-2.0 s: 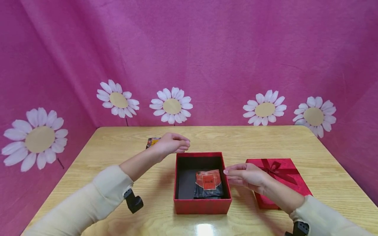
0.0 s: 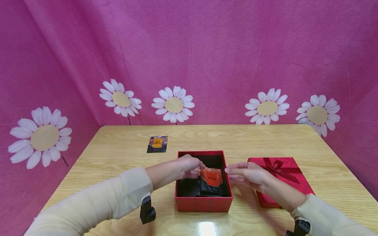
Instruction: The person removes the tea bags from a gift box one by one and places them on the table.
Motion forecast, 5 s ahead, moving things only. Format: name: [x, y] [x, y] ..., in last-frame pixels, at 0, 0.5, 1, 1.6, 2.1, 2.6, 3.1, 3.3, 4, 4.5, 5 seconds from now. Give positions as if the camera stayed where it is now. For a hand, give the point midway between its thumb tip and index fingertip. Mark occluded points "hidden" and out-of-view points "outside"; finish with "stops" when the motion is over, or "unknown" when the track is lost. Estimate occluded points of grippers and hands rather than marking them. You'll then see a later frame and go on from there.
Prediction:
orange-red and black tea bag: [211, 180] [214, 178] [216, 177] [207, 170] [195, 169] [184, 157] [174, 154] [169, 153] [159, 159] [157, 164] [156, 163]
left hand: [206, 164] [213, 170] [216, 170] [204, 162] [194, 159] [183, 148] [173, 147] [169, 147] [159, 157] [154, 161] [153, 160]

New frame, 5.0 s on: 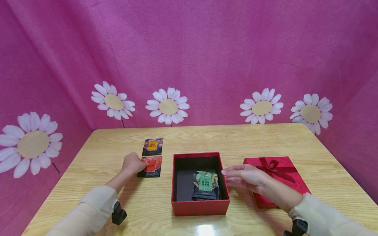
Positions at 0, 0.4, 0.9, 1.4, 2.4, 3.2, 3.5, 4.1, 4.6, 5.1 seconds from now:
left hand: [148, 163] [146, 162] [145, 163] [150, 153] [173, 145] [192, 144] [200, 154] [201, 170] [203, 170] [211, 164]

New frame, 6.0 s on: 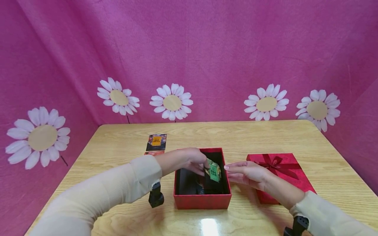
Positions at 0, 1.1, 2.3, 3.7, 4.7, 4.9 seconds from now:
light green and black tea bag: [213, 173] [192, 166] [151, 174] [150, 183] [150, 186] [150, 186]
left hand: [211, 164] [188, 156] [151, 166] [145, 172] [173, 146] [180, 142]

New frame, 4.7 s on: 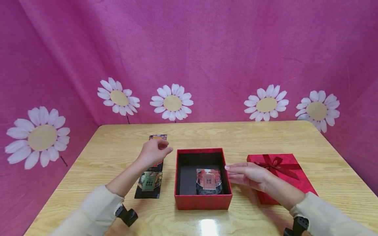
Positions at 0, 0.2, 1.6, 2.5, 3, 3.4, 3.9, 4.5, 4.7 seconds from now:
pink and black tea bag: [209, 182] [209, 182] [210, 181] [216, 178] [215, 173] [211, 170] [197, 162] [181, 145] [173, 139]
left hand: [173, 146] [181, 143] [207, 165] [215, 170] [217, 165] [211, 162] [195, 155] [177, 140] [167, 134]

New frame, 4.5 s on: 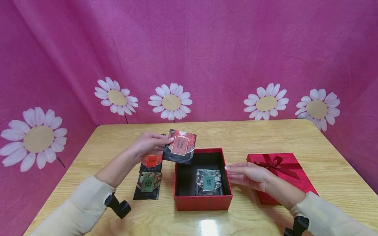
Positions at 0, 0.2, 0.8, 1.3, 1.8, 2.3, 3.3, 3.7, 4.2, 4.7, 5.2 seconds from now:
pink and black tea bag: [180, 146] [171, 140] [145, 131] [133, 128] [130, 138] [136, 140] stops
left hand: [175, 140] [166, 135] [142, 128] [129, 125] [126, 137] [131, 140] [131, 138] [137, 140] [151, 141] [167, 140] [185, 137]

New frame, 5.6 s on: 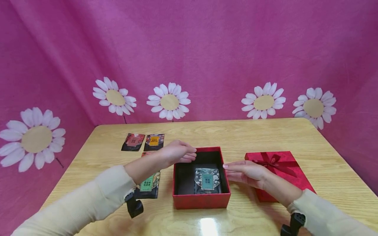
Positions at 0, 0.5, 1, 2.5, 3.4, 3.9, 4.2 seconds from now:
teal and black tea bag: [207, 181] [207, 181] [208, 182] [213, 171] [193, 162] [177, 153] [162, 144]
left hand: [198, 149] [203, 161] [204, 167] [212, 167] [188, 155] [171, 147] [161, 140]

